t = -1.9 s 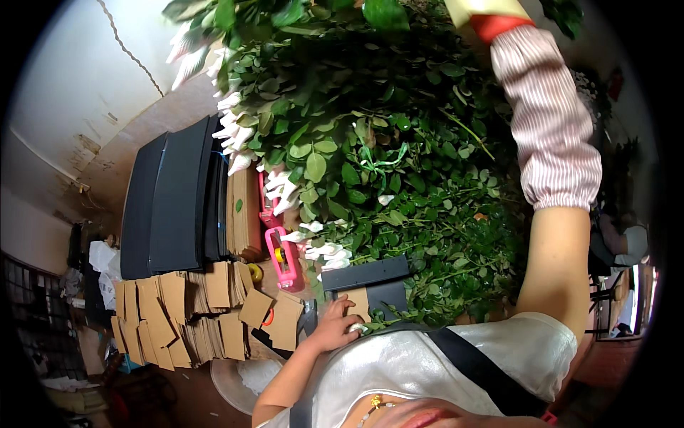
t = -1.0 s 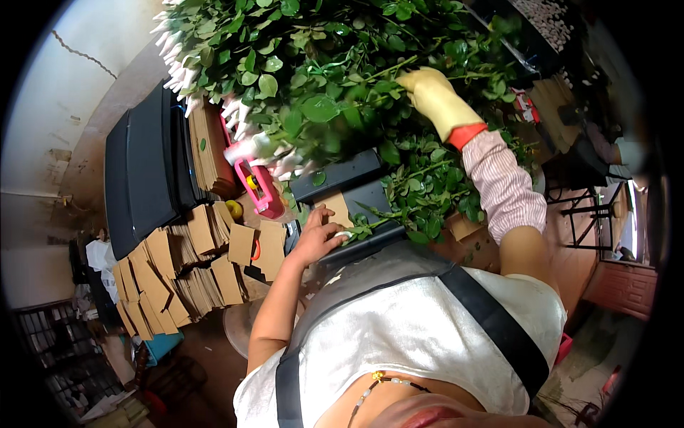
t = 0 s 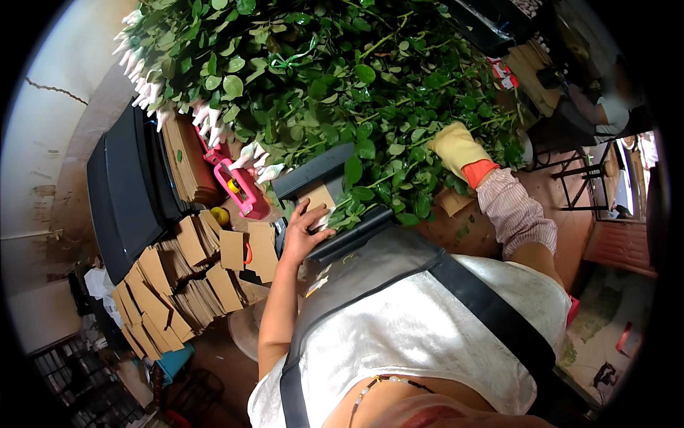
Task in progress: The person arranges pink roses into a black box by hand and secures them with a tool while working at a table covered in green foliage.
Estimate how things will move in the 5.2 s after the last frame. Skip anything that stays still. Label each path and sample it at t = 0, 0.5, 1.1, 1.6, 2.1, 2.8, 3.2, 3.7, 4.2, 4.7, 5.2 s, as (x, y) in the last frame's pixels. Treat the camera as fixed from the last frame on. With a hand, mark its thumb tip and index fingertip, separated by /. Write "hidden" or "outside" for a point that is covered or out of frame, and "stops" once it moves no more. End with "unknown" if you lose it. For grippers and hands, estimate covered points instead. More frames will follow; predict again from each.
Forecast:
long-stemmed pink rose: hidden (336, 92) (394, 169) (394, 177) (394, 177) hidden hidden hidden hidden hidden hidden
long-stemmed pink rose: hidden hidden hidden (320, 77) (326, 68) (385, 167) (385, 167) hidden hidden hidden hidden
long-stemmed pink rose: hidden hidden hidden hidden hidden hidden (360, 108) (354, 120) (369, 149) (369, 158) (370, 161)
left hand: (332, 233)/(325, 210) (327, 217)/(323, 211) (331, 219)/(315, 191) (321, 206)/(314, 199) (322, 206)/(319, 199) (323, 212)/(315, 192) (322, 208)/(312, 192) (325, 205)/(308, 188) (329, 204)/(312, 187) (328, 203)/(311, 187) (303, 199)/(304, 203)
right hand: (444, 153)/(434, 144) (385, 72)/(373, 60) (442, 145)/(434, 140) (369, 64)/(353, 58) (399, 45)/(371, 37) (427, 105)/(415, 98) (408, 77)/(409, 71) (401, 118)/(388, 100) (426, 135)/(403, 130) (338, 190)/(338, 173) (343, 182)/(337, 171)

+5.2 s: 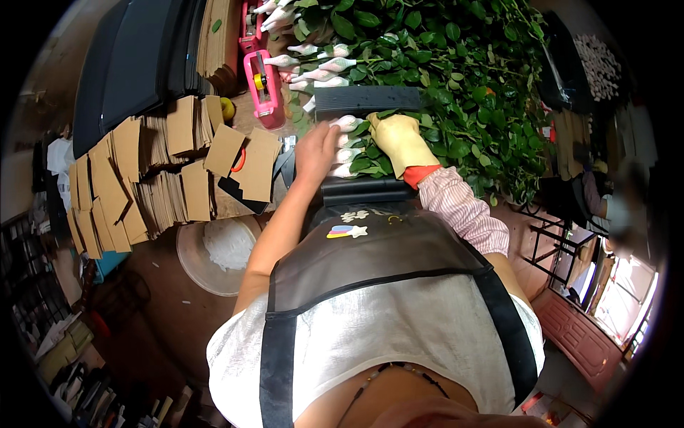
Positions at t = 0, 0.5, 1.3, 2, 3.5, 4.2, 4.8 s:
white mesh bud sleeve: (344, 124) (322, 121) hidden hidden hidden hidden hidden
left hand: (334, 127)/(330, 131) (331, 123)/(326, 131) (323, 133)/(319, 147) (319, 147)/(318, 155) (346, 168)/(316, 133) (345, 176)/(327, 132) (346, 162)/(332, 135)
right hand: (373, 130)/(370, 117) (374, 132)/(369, 116) (366, 136)/(369, 121) (373, 148)/(371, 119) (366, 169)/(365, 168) (362, 163)/(357, 154) (361, 146)/(363, 141)

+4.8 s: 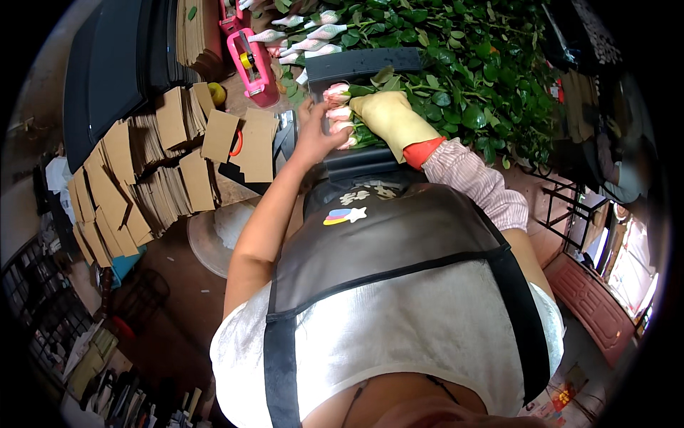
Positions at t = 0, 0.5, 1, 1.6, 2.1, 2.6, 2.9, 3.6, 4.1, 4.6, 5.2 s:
black corrugated wrapping sheet: (363, 109) (363, 109) (363, 109) (363, 109) (372, 147) (368, 113) stops
small brown cardboard piece: (255, 144) (255, 144) (255, 144) (255, 144) (255, 144) (255, 144) (255, 144) (253, 152) (276, 121) (349, 115) (357, 111)
left hand: (347, 132)/(329, 105) (345, 120)/(331, 108) (339, 106)/(323, 98) (339, 109)/(326, 100) (332, 108)/(322, 100) (322, 105)/(320, 94) (343, 116)/(339, 103) (370, 118)/(375, 93) (370, 129)/(370, 98) (323, 126)/(329, 107) (343, 132)/(349, 122)
right hand: (361, 114)/(363, 109) (361, 106)/(360, 101) (355, 104)/(357, 100) (352, 105)/(346, 95) (420, 167)/(438, 177) (402, 124)/(394, 109) (375, 120)/(382, 100) (270, 157)/(256, 147) (309, 118)/(296, 107) (363, 118)/(373, 127) (432, 18)/(432, 11)

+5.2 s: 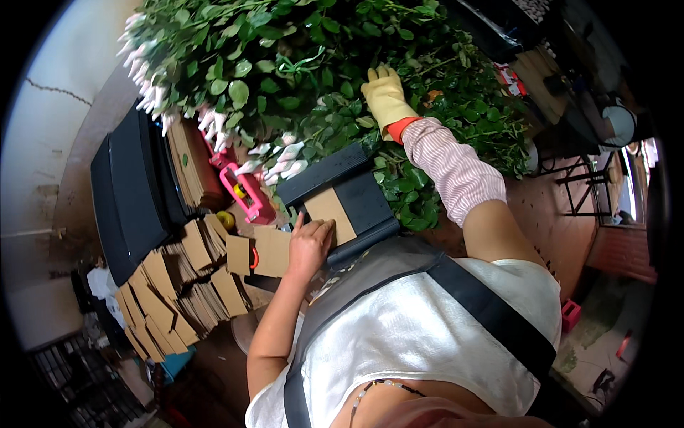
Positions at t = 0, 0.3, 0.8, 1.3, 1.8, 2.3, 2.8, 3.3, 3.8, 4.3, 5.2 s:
long-stemmed pink rose: (347, 107) (324, 97) (344, 128) (340, 120) (340, 129) hidden hidden hidden hidden hidden hidden
long-stemmed pink rose: hidden hidden hidden hidden (338, 114) (336, 98) (384, 158) (400, 211) stops
long-stemmed pink rose: hidden hidden hidden hidden hidden hidden hidden hidden (346, 94) (395, 201) (390, 190)
left hand: (329, 232)/(331, 223) (327, 234)/(329, 223) (331, 233)/(331, 225) (331, 233)/(332, 225) (329, 236)/(331, 226) (329, 236)/(330, 227) (335, 238)/(316, 207) (336, 246)/(333, 230) (338, 246)/(336, 230) (339, 248)/(329, 219) (338, 235)/(335, 222)
right hand: (368, 98)/(366, 90) (360, 87)/(357, 80) (377, 115)/(371, 105) (386, 100)/(380, 88) (385, 106)/(364, 87) (395, 66)/(379, 59) (455, 132)/(432, 115) (450, 190)/(435, 170) (409, 93)/(397, 80) (446, 179)/(430, 173) (267, 14)/outside

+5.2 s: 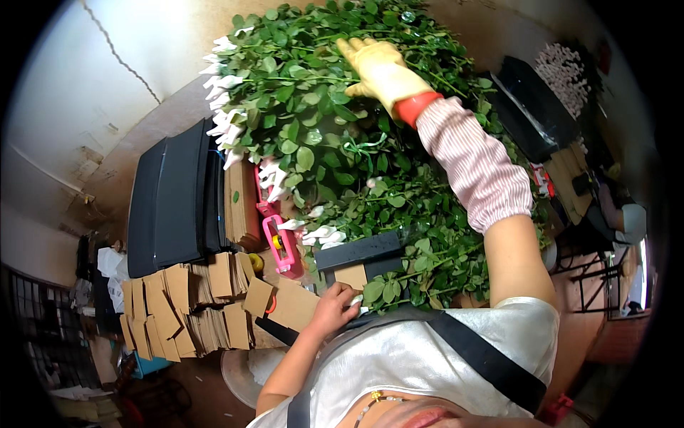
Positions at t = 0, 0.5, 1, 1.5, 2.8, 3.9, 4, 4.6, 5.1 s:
long-stemmed pink rose: (326, 53) (327, 97) (332, 79) hidden hidden hidden hidden hidden hidden
long-stemmed pink rose: hidden hidden hidden (303, 37) (410, 278) (410, 278) (410, 278) hidden hidden
long-stemmed pink rose: hidden hidden hidden hidden hidden (417, 251) (419, 258) (420, 264) (420, 264)
left hand: (358, 304)/(359, 293) (359, 305)/(359, 294) (358, 304)/(359, 292) (360, 307)/(360, 294) (360, 300)/(357, 283) (356, 289)/(341, 266) (354, 289)/(337, 265) (354, 295)/(350, 274) (356, 294)/(349, 272)
right hand: (349, 87)/(348, 48) (412, 102)/(399, 93) (372, 68)/(367, 59) (324, 47)/(318, 39) (443, 222)/(433, 207) (470, 232)/(455, 229) (471, 243)/(462, 236) (399, 106)/(389, 96) (389, 48)/(385, 45)

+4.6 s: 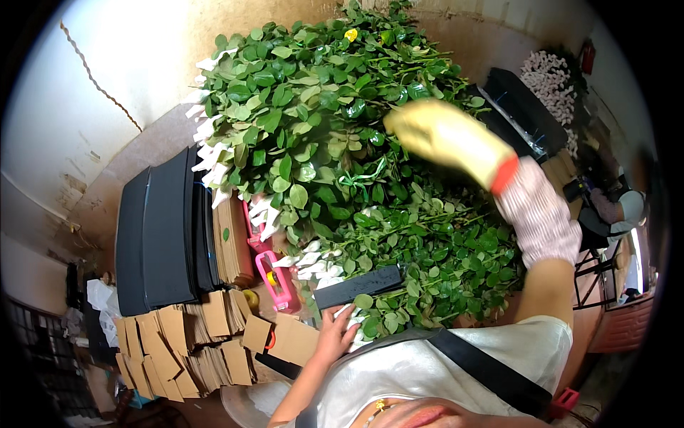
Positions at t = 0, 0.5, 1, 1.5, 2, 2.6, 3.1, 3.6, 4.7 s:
long-stemmed pink rose: (337, 53) (326, 59) (318, 43) (393, 137) (419, 247) (406, 316) (406, 326) stops
white mesh bud sleeve: hidden hidden hidden hidden hidden (351, 302) (346, 300) (310, 327) hidden
left hand: (358, 326)/(352, 306) (360, 325)/(352, 305) (361, 322)/(353, 301) (355, 317)/(349, 295) (352, 308)/(345, 296) (356, 307)/(350, 294) (348, 305)/(341, 304) (297, 319)/(304, 324) (345, 320)/(336, 325)
right hand: (404, 137)/(394, 124) (387, 66)/(382, 63) outside (501, 88)/(482, 71) (525, 203)/(515, 192) (404, 321)/(390, 299) (370, 296)/(372, 291) (365, 300)/(369, 293) (374, 308)/(374, 289)

